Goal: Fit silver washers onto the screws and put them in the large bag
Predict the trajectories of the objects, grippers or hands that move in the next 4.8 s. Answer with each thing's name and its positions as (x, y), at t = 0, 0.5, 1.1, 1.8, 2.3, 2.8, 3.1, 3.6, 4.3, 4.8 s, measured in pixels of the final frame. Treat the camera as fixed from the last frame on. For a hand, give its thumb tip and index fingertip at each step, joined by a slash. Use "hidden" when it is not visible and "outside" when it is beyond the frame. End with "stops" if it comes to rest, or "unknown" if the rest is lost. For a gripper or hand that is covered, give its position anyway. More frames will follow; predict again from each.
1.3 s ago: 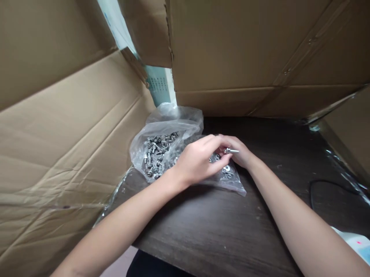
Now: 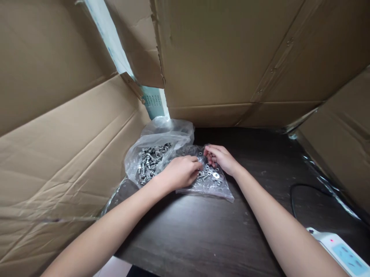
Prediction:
silver washer: hidden hidden hidden hidden hidden (199, 165) (199, 157) (197, 158) (195, 158) (198, 156)
left hand: (197, 171)/(201, 171) (197, 172)/(203, 169) (194, 166)/(195, 165) (194, 168)/(196, 166) (194, 168)/(193, 167) (194, 159)/(193, 162) stops
right hand: (204, 146)/(205, 155) (203, 148)/(205, 156) (202, 167)/(205, 168) (201, 173)/(204, 172) (202, 175)/(202, 172) (201, 168)/(202, 168) (200, 160)/(200, 158) (200, 160)/(201, 159) (199, 161)/(200, 162) (201, 154)/(200, 154)

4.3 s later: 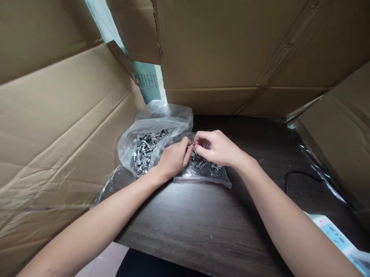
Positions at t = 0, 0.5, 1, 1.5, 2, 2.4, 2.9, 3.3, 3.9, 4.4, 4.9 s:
right hand: (198, 148)/(198, 149) (200, 141)/(199, 141) (201, 143)/(198, 141) (201, 143)/(198, 142) (198, 138)/(196, 142) (195, 141)/(193, 144) (194, 143)/(191, 140) (195, 143)/(192, 141) (196, 144)/(191, 142) (193, 143)/(194, 146) (199, 131)/(200, 145)

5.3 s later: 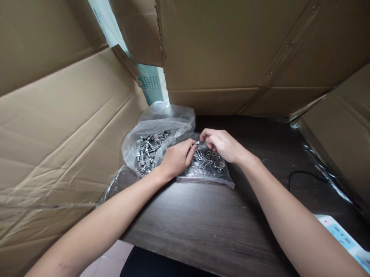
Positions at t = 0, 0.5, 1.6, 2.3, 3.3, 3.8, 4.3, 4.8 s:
silver screw: (197, 143) (197, 144) (196, 144) (197, 145) (196, 147) (198, 147) (199, 148) (205, 144)
silver washer: (198, 142) hidden (198, 143) (199, 145) (198, 147) (199, 147) (200, 148) (208, 144)
left hand: (195, 146)/(195, 148) (196, 148)/(195, 150) (195, 147)/(195, 148) (195, 147)/(195, 148) (196, 149)/(197, 148) (197, 151)/(196, 149) (197, 150)/(197, 148) (202, 147)/(202, 146)

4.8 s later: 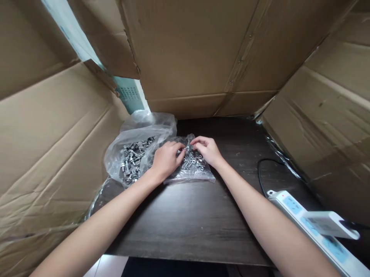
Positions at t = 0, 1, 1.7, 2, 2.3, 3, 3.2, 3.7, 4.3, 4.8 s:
right hand: (194, 145)/(190, 145) (188, 144)/(188, 147) (189, 145)/(191, 150) (189, 143)/(193, 153) (190, 144)/(192, 150) stops

